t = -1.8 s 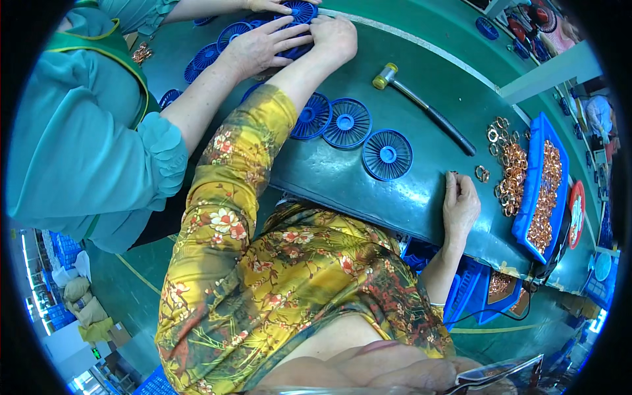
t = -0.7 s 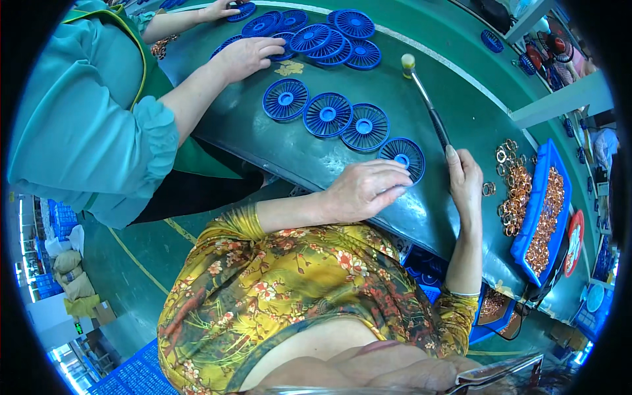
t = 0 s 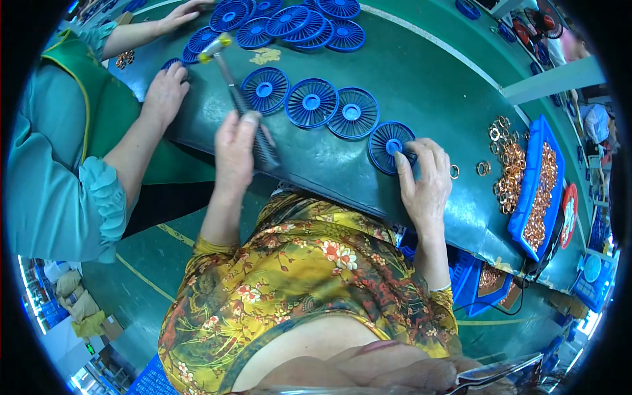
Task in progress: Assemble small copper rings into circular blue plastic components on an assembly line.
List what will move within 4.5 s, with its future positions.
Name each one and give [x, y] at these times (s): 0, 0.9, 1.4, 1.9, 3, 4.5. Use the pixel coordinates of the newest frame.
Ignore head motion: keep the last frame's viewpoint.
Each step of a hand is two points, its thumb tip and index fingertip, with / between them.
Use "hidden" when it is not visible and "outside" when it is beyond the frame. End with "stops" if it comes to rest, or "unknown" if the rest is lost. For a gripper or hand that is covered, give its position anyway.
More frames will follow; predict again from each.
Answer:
yellow-faced mallet with black handle: [236, 95] [195, 92] [145, 82] stops
blue spoked plastic wheel: [265, 90] [265, 90] [265, 90] [180, 116] [183, 93] [183, 93]
blue spoked plastic wheel: [311, 103] [311, 103] [311, 103] [205, 92] [185, 67] [185, 67]
blue spoked plastic wheel: [352, 113] [352, 113] [352, 113] [252, 78] [219, 59] [219, 59]
blue spoked plastic wheel: [393, 147] [350, 139] [350, 139] [282, 120] [233, 93] [233, 93]
blue spoked plastic wheel: [287, 21] [287, 21] [287, 21] [287, 21] [287, 21] [412, 135]
small copper ring: [453, 172] [453, 172] [449, 171] [451, 169] [442, 152] [405, 140]
left hand: [251, 113]/[259, 115] [199, 110]/[191, 115] [369, 152]/[364, 105] [291, 110]/[278, 87] [273, 40]/[254, 21] [390, 145]/[393, 112]
right hand: [399, 159]/[408, 149] [384, 140]/[397, 126] [442, 163]/[449, 166] [443, 161]/[449, 163] [439, 155]/[442, 160] [402, 142]/[412, 129]

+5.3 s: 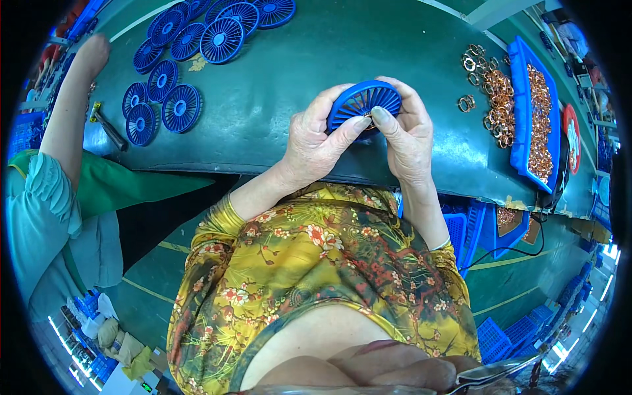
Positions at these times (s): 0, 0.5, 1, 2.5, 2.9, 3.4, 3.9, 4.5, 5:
blue spoked plastic wheel: [364, 111] [267, 85] [231, 113] stops
blue spoked plastic wheel: [221, 40] [221, 40] [219, 36] [349, 112] [368, 129] [328, 96] [281, 89] stops
small copper ring: [466, 103] [466, 103] [444, 75] [444, 75] [444, 75] [444, 75] [430, 81] [448, 106] [430, 94]
small copper ring: hidden hidden hidden [356, 107] [370, 139] hidden hidden hidden hidden
left hand: [365, 121]/[356, 89] [274, 102]/[268, 78] [250, 37]/[212, 23] [350, 106]/[349, 84] [364, 137]/[357, 100] [321, 119]/[329, 90] [285, 75]/[272, 50] [255, 25]/[223, 7] [250, 31]/[235, 19]
right hand: [374, 109]/[381, 79] [455, 99]/[467, 99] [456, 101]/[464, 105] [353, 127]/[359, 103] [375, 127]/[379, 87] [406, 78]/[422, 61] [425, 87]/[427, 83] [429, 108]/[434, 111] [425, 113]/[418, 100]

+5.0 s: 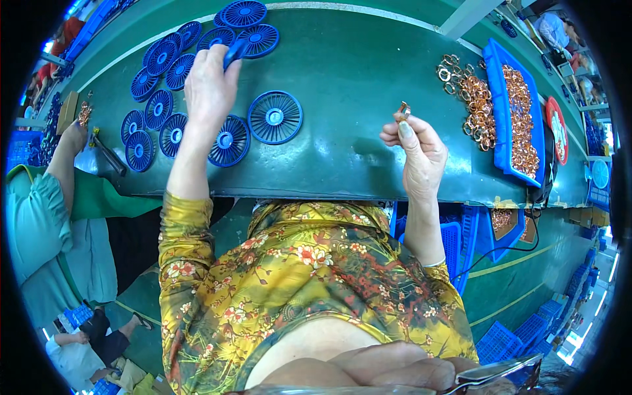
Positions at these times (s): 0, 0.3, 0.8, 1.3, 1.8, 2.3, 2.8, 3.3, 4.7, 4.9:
blue spoked plastic wheel: [234, 53] [319, 105] [334, 122] [345, 182] [357, 174] [323, 115] [304, 115] stops
blue spoked plastic wheel: [181, 71] [181, 71] [181, 71] [181, 71] [181, 71] [181, 71] [181, 71] [204, 55] [365, 145] [371, 149]
small copper ring: [404, 110] [367, 134] [345, 130] [347, 183] [365, 184] hidden hidden hidden hidden hidden
small copper ring: hidden hidden hidden hidden hidden hidden [462, 122] [404, 114] [369, 155] [374, 159]
left hand: [239, 61]/[226, 50] [301, 97]/[301, 101] [334, 133]/[324, 103] [347, 186]/[350, 143] [351, 191]/[357, 150] [315, 136]/[336, 117] [210, 72]/[187, 70] [209, 63]/[195, 60] [366, 163]/[361, 125] [369, 167]/[368, 130]
right hand: [403, 127]/[396, 116] [362, 148]/[371, 139] [347, 146]/[349, 134] [350, 192]/[345, 168] [360, 184]/[360, 145] [462, 117]/[472, 122] [457, 121]/[461, 122] [399, 124]/[406, 120] [378, 150]/[386, 103] [377, 152]/[384, 119]

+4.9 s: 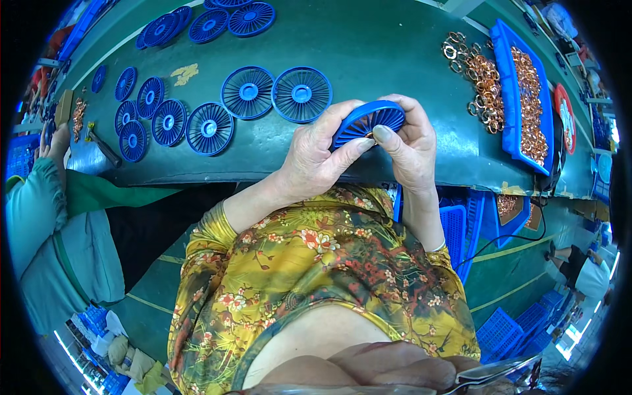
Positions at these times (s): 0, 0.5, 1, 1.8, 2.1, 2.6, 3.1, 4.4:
blue spoked plastic wheel: [368, 125] [400, 115] [351, 112] [359, 114] stops
small copper ring: hidden hidden hidden hidden hidden hidden [169, 84] [224, 53]
left hand: [367, 145]/[364, 105] [385, 134]/[400, 112] [364, 148]/[362, 117] [372, 137]/[357, 87] [381, 133]/[366, 79] [377, 136]/[359, 87] [378, 140]/[357, 86] [352, 130]/[343, 90]
right hand: [375, 128]/[382, 94] [433, 106]/[445, 89] [449, 102]/[457, 100] [386, 105]/[383, 91] [385, 102]/[383, 84] [379, 90]/[378, 79] [333, 59]/[328, 54] [212, 34]/[209, 33]

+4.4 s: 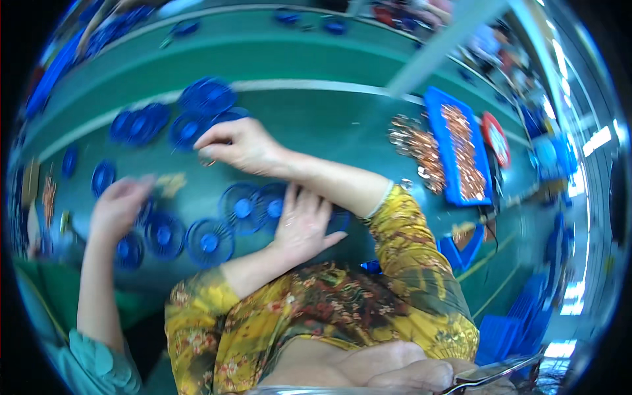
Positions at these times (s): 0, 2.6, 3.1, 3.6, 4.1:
blue spoked plastic wheel: [243, 207] [243, 207] [243, 207] [219, 188] [198, 184]
blue spoked plastic wheel: [275, 207] [275, 207] [275, 207] [241, 208] [219, 206]
blue spoked plastic wheel: [331, 216] [331, 216] [331, 216] [290, 215] [268, 209]
blue spoked plastic wheel: [231, 121] [231, 121] [241, 129] [318, 137] [340, 161]
left hand: [333, 231]/[323, 198] [346, 242]/[338, 200] [348, 232]/[336, 194] [300, 227]/[289, 188] [283, 218]/[267, 181]

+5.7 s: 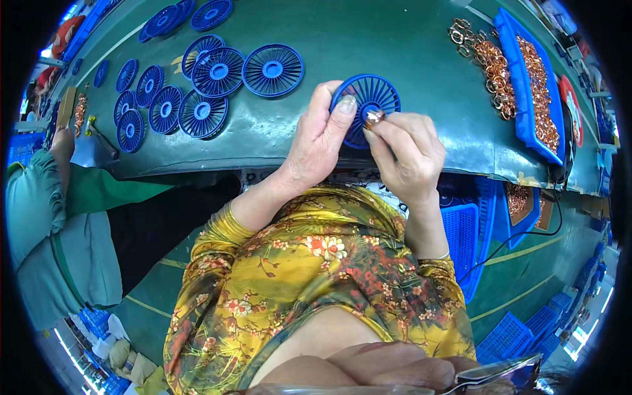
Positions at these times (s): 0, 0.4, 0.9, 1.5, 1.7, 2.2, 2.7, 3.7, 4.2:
blue spoked plastic wheel: [273, 70] [273, 70] [273, 70] [273, 70] [273, 70] [273, 70] [238, 58] [232, 63] [228, 66]
blue spoked plastic wheel: [365, 110] [363, 106] [365, 148] [368, 138] [368, 139] [370, 133] [280, 70] stops
blue spoked plastic wheel: [211, 14] [211, 14] [211, 14] [211, 14] [211, 14] [211, 14] [211, 14] [296, 27] [374, 114]
small copper ring: [372, 117] [372, 114] [366, 144] [370, 138] [369, 139] [366, 137] hidden hidden hidden
small copper ring: hidden hidden hidden hidden hidden hidden hidden [459, 109] [382, 123]
left hand: [350, 100]/[349, 93] [355, 123]/[348, 104] [362, 145]/[367, 115] [366, 136]/[363, 111] [367, 142]/[362, 111] [370, 140]/[363, 107] [269, 74]/[255, 49] [286, 39]/[271, 31] [359, 121]/[353, 105]
right hand: [374, 131]/[382, 126] [368, 124]/[373, 119] [367, 159]/[364, 135] [402, 125]/[381, 110] [389, 129]/[376, 117] [378, 127]/[379, 112] [488, 96]/[493, 103] [449, 118]/[457, 115] [376, 138]/[387, 133]

